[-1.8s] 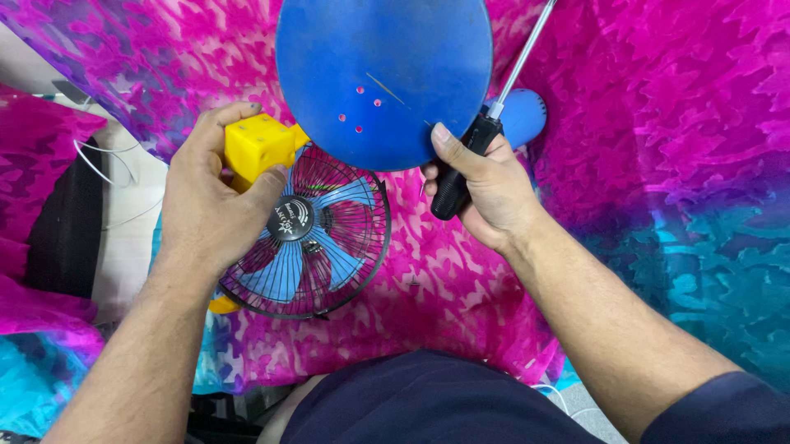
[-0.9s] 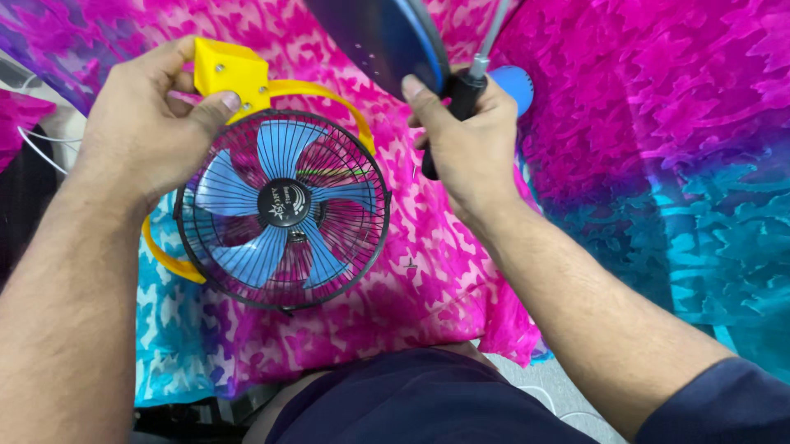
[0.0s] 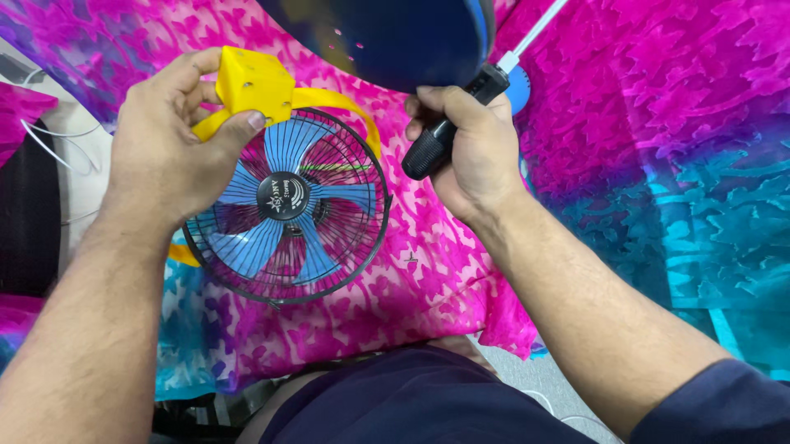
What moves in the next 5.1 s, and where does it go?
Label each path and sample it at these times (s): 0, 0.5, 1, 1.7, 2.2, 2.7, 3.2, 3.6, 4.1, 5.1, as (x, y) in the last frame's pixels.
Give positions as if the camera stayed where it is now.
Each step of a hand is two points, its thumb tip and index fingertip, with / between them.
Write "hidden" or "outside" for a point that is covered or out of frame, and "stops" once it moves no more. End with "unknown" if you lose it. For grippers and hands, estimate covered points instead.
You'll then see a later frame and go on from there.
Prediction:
small caged fan with blue blades and yellow bracket: (284, 197) (270, 194) (269, 201) (279, 192) (278, 180) (284, 180) (281, 179) (283, 187) (293, 176) (295, 192)
round blue base plate with gray underside: (383, 35) (309, 49) (304, 75) (465, 118) (459, 155) (448, 168) (392, 185) (384, 175) (387, 166) (397, 128)
black-handled screwdriver: (490, 81) (426, 85) (415, 97) (493, 195) (501, 219) (495, 224) (460, 209) (450, 202) (428, 216) (450, 190)
left hand: (258, 124)/(248, 68) (258, 103)/(210, 20) (243, 99)/(208, 29) (183, 111)/(173, 92) (193, 99)/(181, 73) (194, 98)/(187, 71) (169, 161)/(192, 164) (208, 195)/(175, 158) (192, 158)/(164, 101) (216, 110)/(226, 106)
right hand: (425, 86)/(428, 86) (384, 102)/(370, 71) (376, 103)/(377, 90) (491, 159)/(487, 157) (492, 188)/(489, 186) (478, 200)/(475, 200) (439, 193)/(414, 199) (430, 189)/(405, 195) (415, 193)/(388, 195) (438, 165)/(411, 159)

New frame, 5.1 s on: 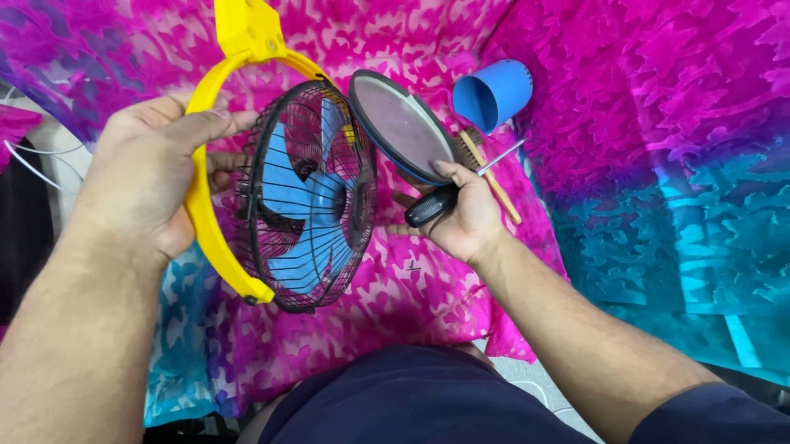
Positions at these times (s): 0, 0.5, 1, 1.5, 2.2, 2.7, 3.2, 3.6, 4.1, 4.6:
small caged fan with blue blades and yellow bracket: (302, 191) (336, 165) (382, 174) (368, 184) (350, 218) (338, 218) (337, 216) (333, 198) (313, 171) (320, 153)
round blue base plate with gray underside: (402, 127) (412, 111) (471, 140) (481, 185) (460, 197) stops
black-handled screwdriver: (454, 189) (452, 181) (514, 198) (530, 219) (423, 240) stops
left hand: (226, 111)/(235, 106) (324, 131)/(306, 95) (414, 163)/(384, 131) (384, 183)/(367, 157) (321, 191)/(322, 155) (337, 190)/(303, 191) (336, 191)/(303, 197) (282, 229)/(246, 198) (246, 166)/(241, 165) (283, 89)/(265, 41)
right hand: (441, 165)/(414, 159) (441, 152)/(411, 142) (493, 176)/(464, 164) (495, 213)/(492, 219) (431, 179)/(460, 109) (336, 132)/(359, 91) (382, 107)/(392, 88) (411, 72)/(421, 43) (418, 99)/(392, 60) (435, 80)/(438, 96)

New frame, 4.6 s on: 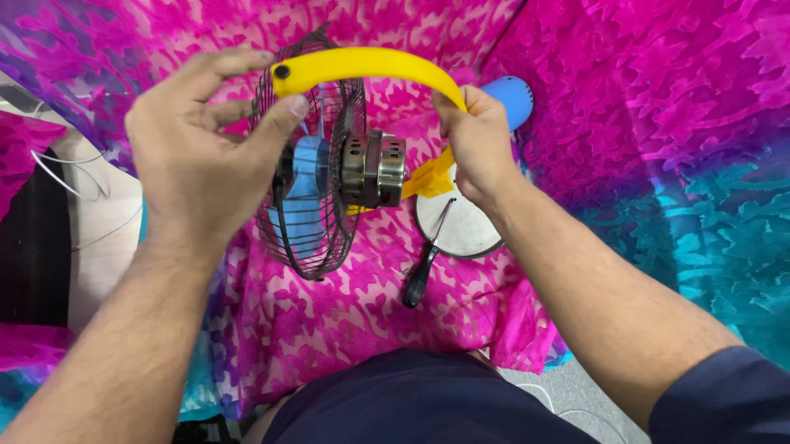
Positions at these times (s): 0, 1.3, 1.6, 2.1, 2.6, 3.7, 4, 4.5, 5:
small caged fan with blue blades and yellow bracket: (323, 166) (300, 109) (314, 148) (320, 142) (310, 151) (319, 123) (312, 122) (274, 123) (299, 58)
round blue base plate with gray underside: (463, 212) (463, 212) (463, 212) (463, 212) (463, 212) (504, 165) (464, 123) (404, 126) (376, 151)
left hand: (287, 107)/(270, 64) (265, 182)/(216, 157) (290, 215)/(243, 197) (333, 226)/(281, 182) (398, 248)/(383, 207) (266, 100)/(322, 104) (279, 90)/(333, 89) (311, 109)/(348, 82) (339, 140)/(322, 72)
right hand: (434, 94)/(438, 109) (414, 107)/(421, 121) (417, 130)/(417, 141) (434, 102)/(424, 132) (450, 97)/(424, 103) (530, 200)/(531, 206) (491, 174)/(490, 173) (432, 167)/(430, 156) (407, 185)/(408, 175)

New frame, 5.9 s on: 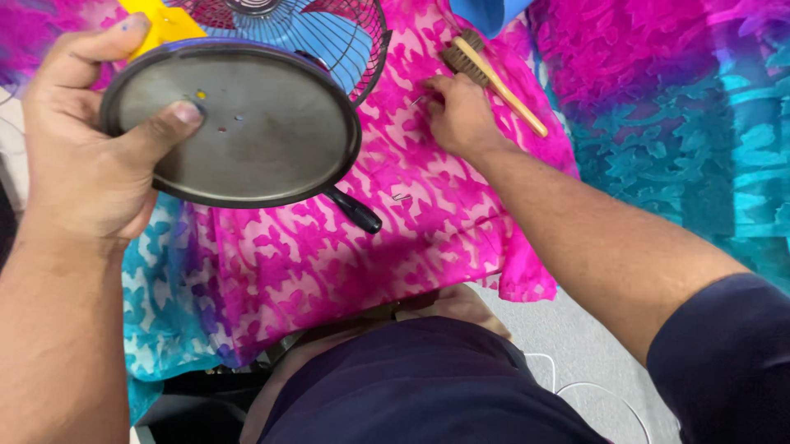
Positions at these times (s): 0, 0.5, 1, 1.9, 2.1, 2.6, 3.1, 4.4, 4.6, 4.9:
small caged fan with blue blades and yellow bracket: (290, 25) (283, 41) outside outside outside outside outside outside outside outside
round blue base plate with gray underside: (231, 123) (206, 133) (239, 68) (251, 35) (252, 33) (249, 30) (246, 16) (253, 12) (260, 11) (264, 14)
small metal screw: hidden hidden (436, 81) outside outside outside outside outside outside outside
left hand: (196, 113)/(143, 43) (178, 124)/(120, 47) (186, 50)/outside outside outside outside outside outside outside outside
right hand: (431, 104)/(424, 87) (429, 105)/(429, 98) (447, 88)/(450, 88) outside outside outside outside outside outside outside

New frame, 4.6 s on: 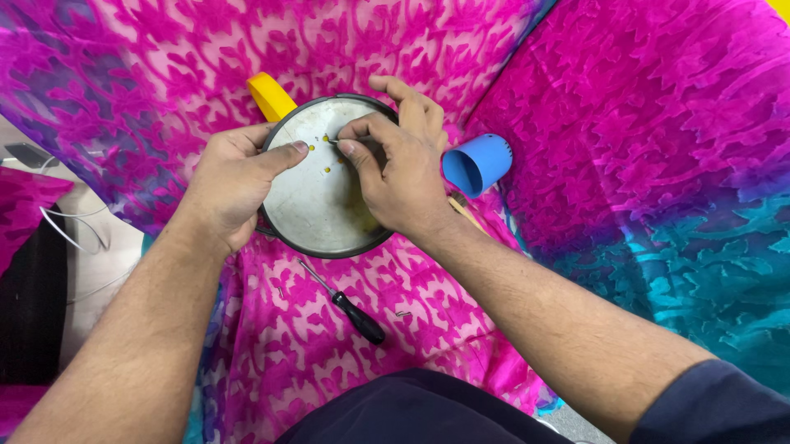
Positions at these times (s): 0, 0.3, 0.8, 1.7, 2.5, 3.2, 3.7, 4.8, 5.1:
small caged fan with blue blades and yellow bracket: (273, 101) (278, 101) (286, 101) (280, 132) (283, 117) (287, 117) (283, 118) (253, 158) (251, 158)
round blue base plate with gray underside: (333, 176) (336, 178) (339, 181) (352, 182) (343, 184) (349, 183) (351, 183) (329, 196) (330, 196)
black-handled screwdriver: (341, 300) (341, 300) (341, 300) (341, 300) (341, 300) (353, 292) (477, 251) (395, 214) (399, 211)
small metal screw: (333, 142) (333, 141) (336, 144) (349, 146) (323, 158) hidden hidden (314, 173) (315, 171)
left hand: (302, 148)/(313, 136) (306, 148)/(317, 139) (309, 147)/(323, 144) (335, 154)/(343, 140) (305, 163)/(311, 150) (327, 164)/(318, 148) (333, 164)/(320, 145) (308, 180)/(294, 159) (308, 179)/(293, 161)
right hand: (346, 148)/(345, 136) (346, 145)/(346, 135) (345, 150)/(350, 139) (356, 152)/(362, 138) (393, 348)/(389, 323) (372, 330)/(372, 300) (510, 265)/(510, 247) (427, 258)/(429, 222) (431, 256)/(433, 219)

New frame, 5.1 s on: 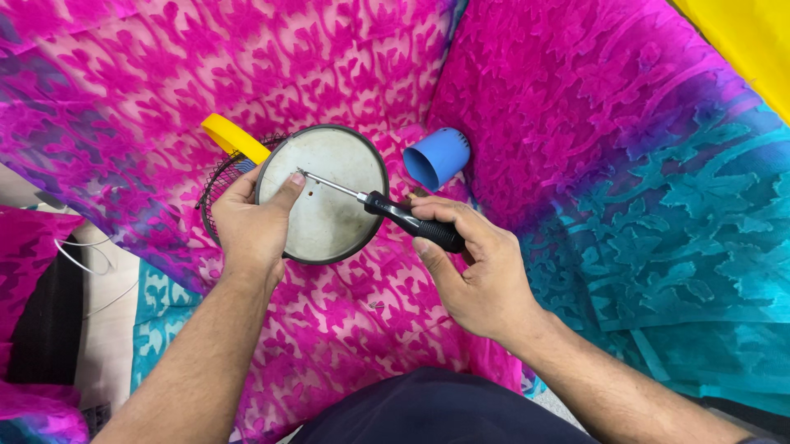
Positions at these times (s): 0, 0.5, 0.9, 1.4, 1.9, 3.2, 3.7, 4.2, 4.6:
small caged fan with blue blades and yellow bracket: (243, 163) (247, 164) (250, 165) (262, 184) (265, 178) (272, 184) (277, 186) stops
round blue base plate with gray underside: (322, 194) (326, 195) (330, 196) (341, 200) (344, 199) (355, 212) stops
black-handled screwdriver: (377, 203) (380, 204) (380, 206) (390, 213) (392, 226) (406, 238) stops
small metal screw: (300, 171) (305, 171) (310, 171) (321, 176) (328, 178) (344, 196) stops
right hand: (418, 245)/(417, 209) (424, 251)/(414, 223) (419, 255)/(412, 221) (428, 268)/(439, 222) (414, 263)/(438, 263) (418, 257)/(422, 269) (424, 269)/(431, 254) (414, 255)/(415, 266) (408, 254)/(418, 268)

